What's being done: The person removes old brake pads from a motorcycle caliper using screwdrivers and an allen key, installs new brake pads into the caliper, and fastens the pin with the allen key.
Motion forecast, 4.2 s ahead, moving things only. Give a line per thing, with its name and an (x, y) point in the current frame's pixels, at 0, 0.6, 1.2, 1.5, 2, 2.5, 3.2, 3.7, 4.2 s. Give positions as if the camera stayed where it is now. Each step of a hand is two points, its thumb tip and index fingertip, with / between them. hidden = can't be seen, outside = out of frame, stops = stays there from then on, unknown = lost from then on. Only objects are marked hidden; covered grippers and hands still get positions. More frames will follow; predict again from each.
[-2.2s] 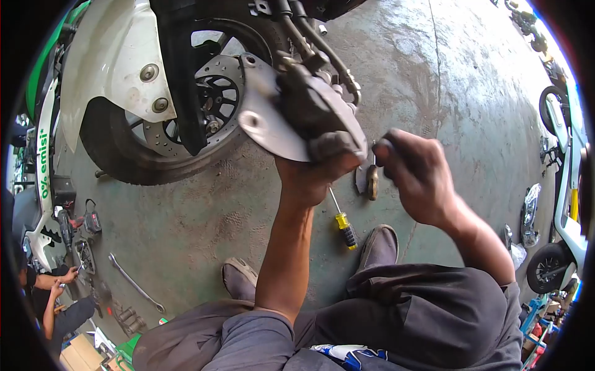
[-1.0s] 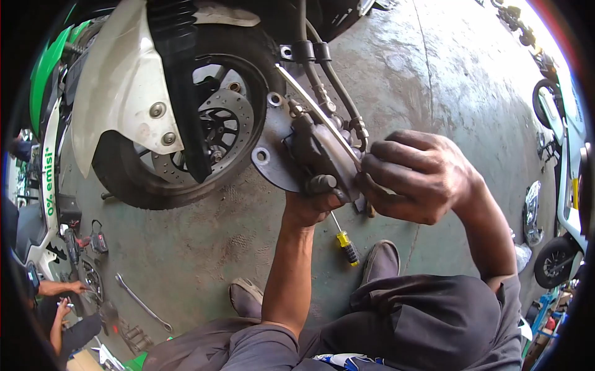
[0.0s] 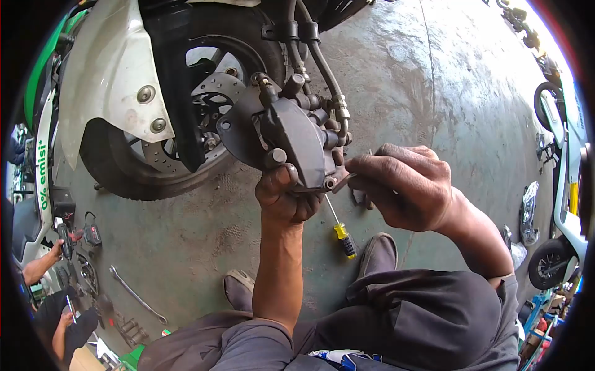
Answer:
grey brake caliper with bracket: (288, 137) (295, 130) (301, 123) (303, 138) (292, 136) (288, 141) (268, 114) (271, 110) (298, 130)
long silver allen key: (353, 173) (354, 155) (299, 104) (319, 85) (438, 137) (354, 181) (359, 189) (281, 185) (345, 209)
left hand: (281, 174)/(301, 101) (338, 155)/(279, 108) (345, 165)/(309, 106) (337, 180)/(298, 115) (319, 177)/(299, 109) (304, 183)/(302, 111) (317, 141)/(268, 91) (259, 133)/(277, 84) (336, 166)/(286, 109)
right hand: (361, 188)/(354, 165) (362, 151)/(358, 164) (342, 131)/(336, 107) (350, 137)/(357, 102) (481, 213)/(471, 178) (371, 189)/(353, 175) (390, 247)/(369, 231) (294, 194)/(301, 174) (379, 194)/(348, 179)

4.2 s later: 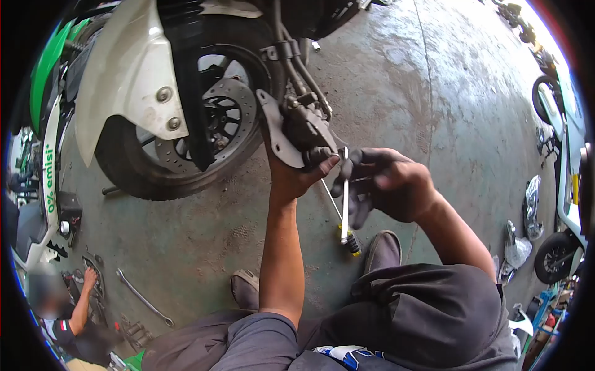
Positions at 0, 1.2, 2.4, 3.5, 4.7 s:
grey brake caliper with bracket: (300, 129) (308, 131) (323, 143) (345, 161) (354, 164)
long silver allen key: (345, 195) (387, 160) (410, 156) (407, 190) (428, 200)
left hand: (337, 161)/(289, 110) (312, 154)/(312, 99) (219, 93)/(319, 102) (298, 104)/(342, 123) (266, 106)/(327, 103)
right hand: (374, 178)/(346, 169) (369, 174)/(367, 155) (387, 177)/(391, 172) (425, 191)/(422, 196) (451, 199)/(448, 205)

